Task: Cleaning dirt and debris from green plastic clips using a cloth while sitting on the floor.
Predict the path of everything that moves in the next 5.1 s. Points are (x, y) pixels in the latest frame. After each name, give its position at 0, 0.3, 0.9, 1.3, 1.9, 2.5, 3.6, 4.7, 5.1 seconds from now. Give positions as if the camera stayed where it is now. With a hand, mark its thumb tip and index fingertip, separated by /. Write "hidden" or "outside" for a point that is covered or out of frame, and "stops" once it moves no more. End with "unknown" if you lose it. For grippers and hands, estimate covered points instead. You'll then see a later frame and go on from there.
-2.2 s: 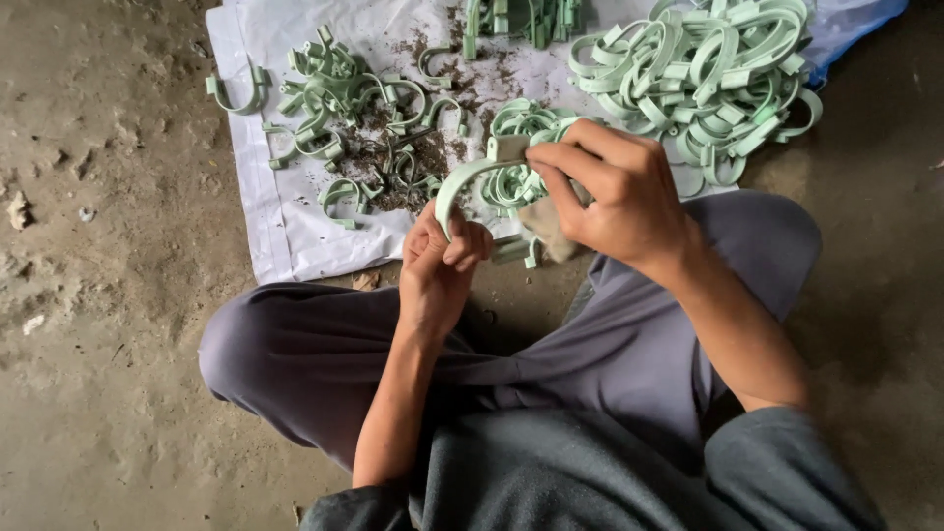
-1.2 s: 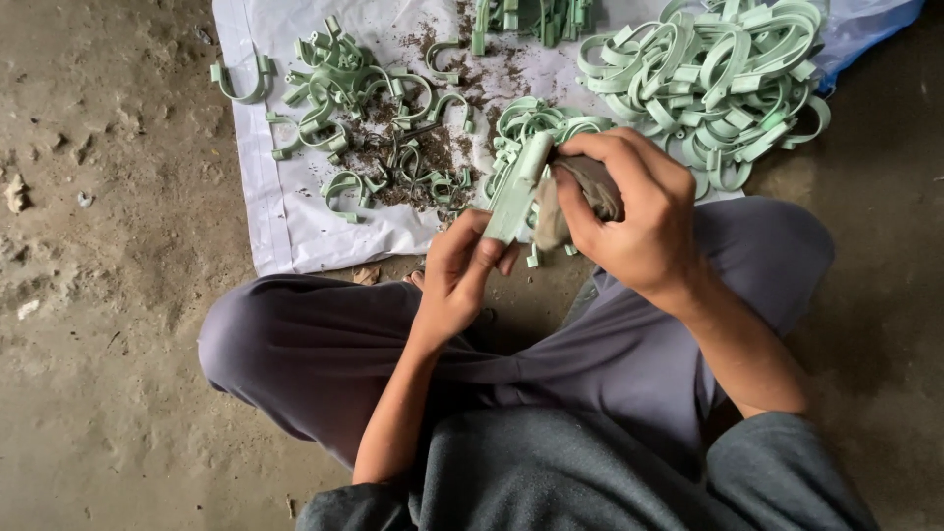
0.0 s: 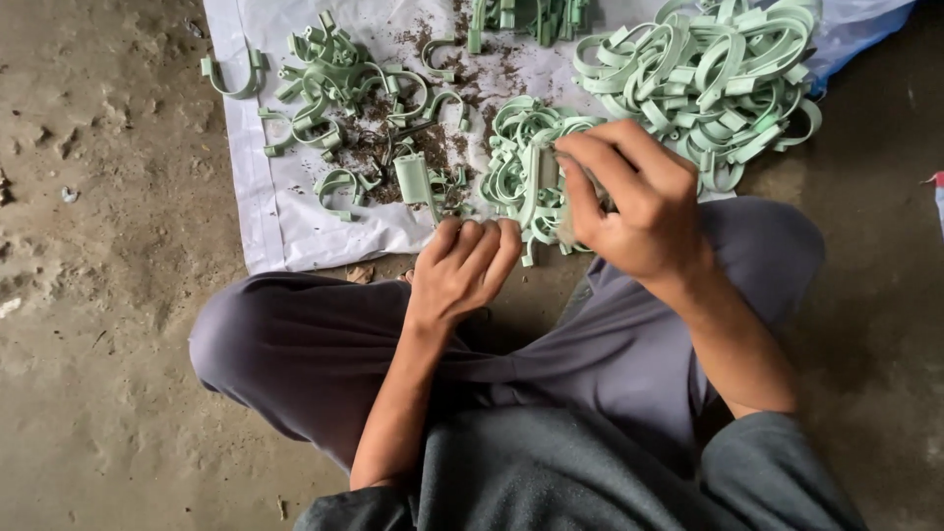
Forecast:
curved pale green plastic clip: (531, 192) (491, 179) (504, 197) (505, 198) (496, 178) (529, 184) (503, 180) (493, 174) (500, 160)
dirty brown cloth: (572, 218) (532, 242) (540, 222) (563, 215) (525, 204) (569, 220) (536, 215) (536, 212) (528, 264)
left hand: (504, 228)/(508, 225) (480, 218)/(485, 219) (496, 232)/(507, 252) (487, 245)/(496, 268) (477, 223)/(488, 225) (500, 234)/(485, 181) (486, 225)/(501, 245) (504, 246)/(502, 234) (489, 230)/(493, 228)
right hand: (573, 145)/(561, 145) (527, 203)/(522, 214) (533, 164)/(541, 175) (556, 164)/(566, 150) (514, 233)/(503, 242) (563, 146)/(566, 137) (530, 175)/(541, 180) (504, 193)/(494, 175) (498, 225)/(480, 222)

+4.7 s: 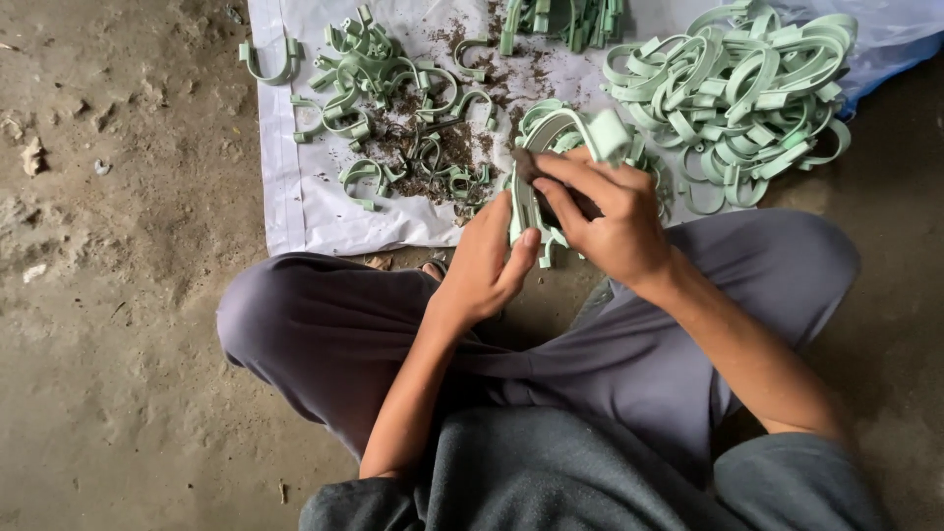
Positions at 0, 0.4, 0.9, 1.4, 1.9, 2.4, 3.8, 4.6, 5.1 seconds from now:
curved pale green plastic clip: (528, 159) (535, 146) (536, 176) (550, 153) (531, 166) (550, 138) (535, 206) (498, 166) (487, 157)
dirty brown cloth: (568, 199) (558, 247) (653, 180) (553, 265) (558, 196) (539, 266) (561, 246) (547, 275) (555, 256)
left hand: (535, 230)/(531, 221) (520, 214)/(522, 215) (544, 226)/(526, 241) (519, 211)/(515, 240) (546, 229)/(515, 240) (522, 219)/(534, 219) (533, 238)/(533, 221) (490, 205)/(505, 175) (482, 193)/(515, 187)
right hand: (537, 178)/(529, 159) (531, 207)/(514, 203) (562, 167)/(551, 152) (531, 192)/(521, 186) (556, 144)/(557, 144) (552, 179)/(535, 164) (556, 186)/(542, 181) (527, 220)/(518, 207) (528, 203)/(521, 195)

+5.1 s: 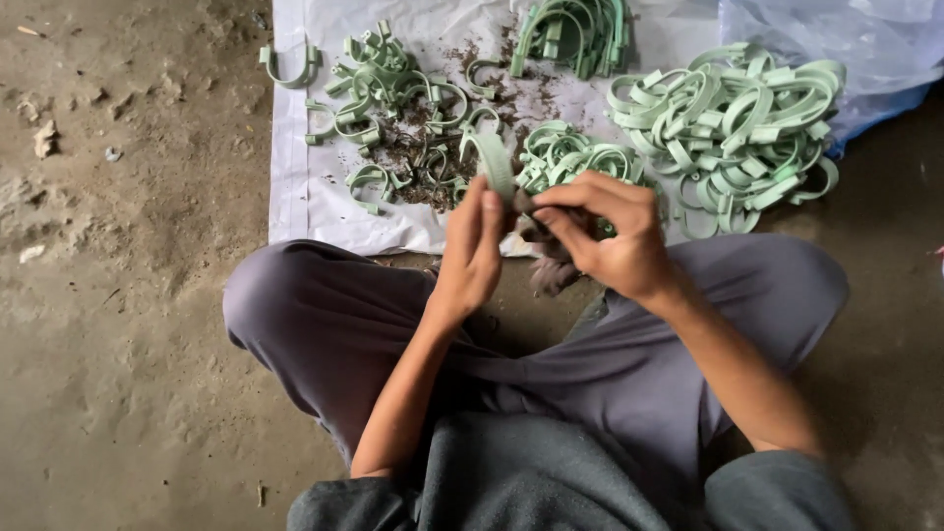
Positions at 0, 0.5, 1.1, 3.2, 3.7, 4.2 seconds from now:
curved pale green plastic clip: (496, 162) (534, 162) (562, 230) hidden hidden hidden
dirty brown cloth: (555, 258) (551, 266) (599, 235) (588, 226) (595, 228) (598, 238)
left hand: (489, 196)/(521, 193) (515, 216)/(526, 234) (520, 266)/(536, 274) (574, 254)/(555, 266) (584, 260)/(558, 267) (579, 262)/(575, 231)
right hand: (533, 207)/(526, 198) (538, 218)/(527, 213) (584, 194)/(590, 196) unknown

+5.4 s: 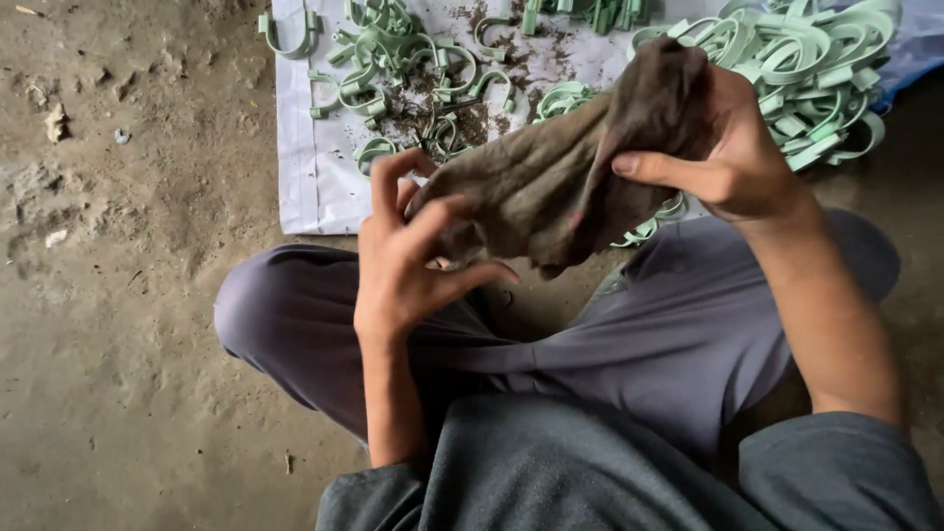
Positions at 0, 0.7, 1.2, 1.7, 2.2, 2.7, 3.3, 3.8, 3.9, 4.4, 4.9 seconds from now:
dirty brown cloth: (568, 170) (508, 146) (446, 177) (517, 128) (510, 93) (570, 96) (574, 74) (581, 98) (574, 97) (520, 82) (543, 122)
left hand: (493, 267)/(461, 206) (344, 193)/(358, 157) (446, 151)/(418, 71) (435, 86)/(435, 47) (428, 76)/(423, 50) (574, 103)/(538, 48) (524, 100)/(527, 81) (558, 103)/(543, 84) (538, 92)/(525, 85) (467, 66)/(484, 52) (548, 65)/(526, 43)
right hand: (612, 163)/(618, 117) (614, 96)/(648, 34) (523, 95)/(519, 80) (609, 135)/(582, 78) (643, 4)/(636, 19) (582, 51)/(576, 30) (614, 18)/(595, 27) (590, 57)/(611, 73) (610, 53)/(621, 63) (638, 4)/(599, 10) (538, 108)/(558, 93)

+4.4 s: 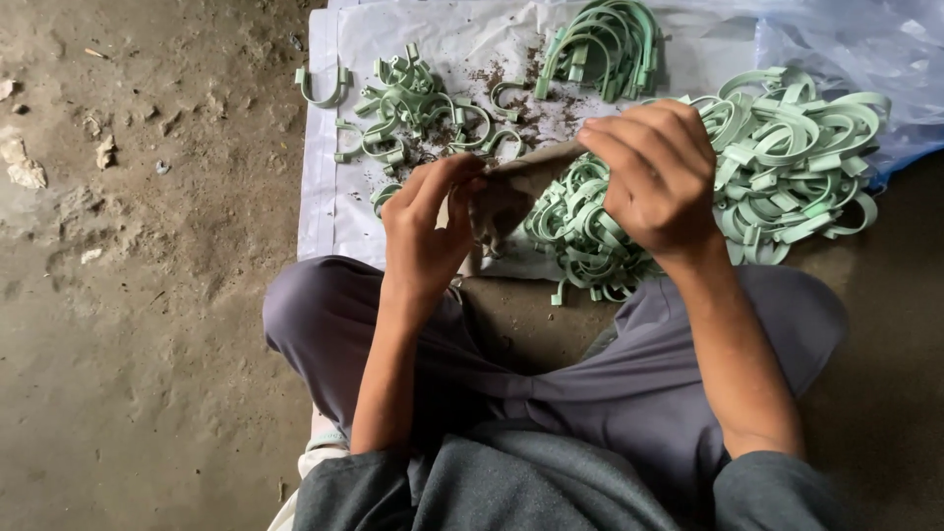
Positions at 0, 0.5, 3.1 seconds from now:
dirty brown cloth: (512, 189) (529, 226) (666, 262)
left hand: (467, 173)/(481, 167) (532, 187)/(513, 172) (388, 99)/(376, 101)
right hand: (616, 134)/(582, 135) (527, 209)/(545, 197) (784, 118)/(790, 193)

